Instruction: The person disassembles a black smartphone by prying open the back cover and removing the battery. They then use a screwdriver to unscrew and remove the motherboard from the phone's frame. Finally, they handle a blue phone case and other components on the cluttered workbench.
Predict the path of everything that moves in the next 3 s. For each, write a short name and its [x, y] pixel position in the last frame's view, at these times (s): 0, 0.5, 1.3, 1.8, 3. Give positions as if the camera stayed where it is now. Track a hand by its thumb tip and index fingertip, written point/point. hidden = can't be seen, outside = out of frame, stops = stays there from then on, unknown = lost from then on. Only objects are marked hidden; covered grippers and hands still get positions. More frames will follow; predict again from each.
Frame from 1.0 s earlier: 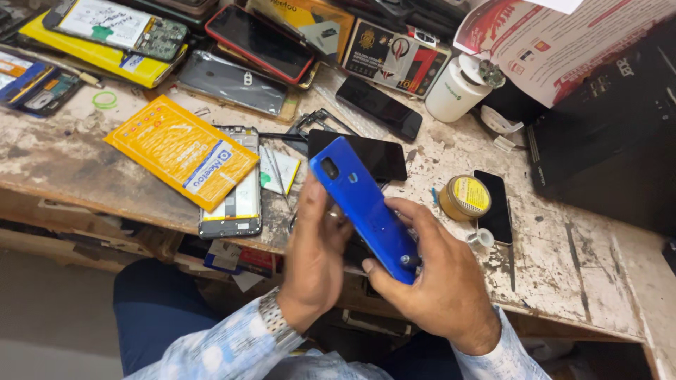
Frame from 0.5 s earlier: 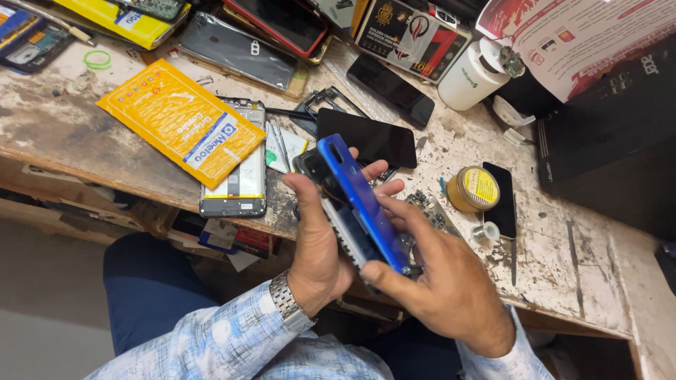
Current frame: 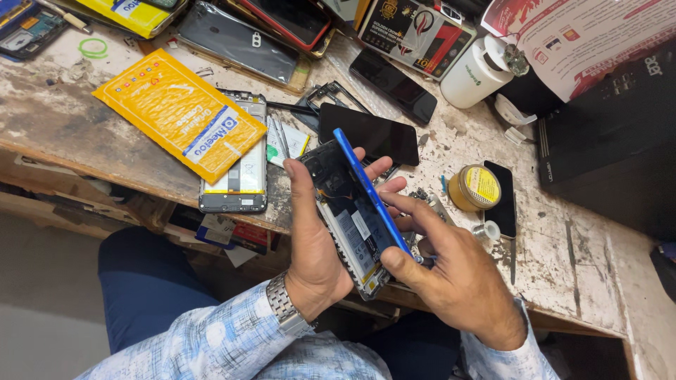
blue phone back cover: [372, 192] [372, 184] [368, 203] [353, 208] [355, 208]
opened black smartphone body: [344, 220] [347, 219] [354, 234] [359, 223] [362, 220]
small silver screwdriver: hidden hidden hidden [442, 222] [508, 238]
left hand: [280, 168]/[362, 151] [281, 158]/[370, 165] [311, 153]/[363, 159] [279, 145]/[371, 153] [298, 150]/[387, 161]
right hand: [378, 254]/[387, 194] [395, 234]/[388, 199] [422, 224]/[395, 192] [395, 215]/[402, 192] [465, 227]/[459, 216]

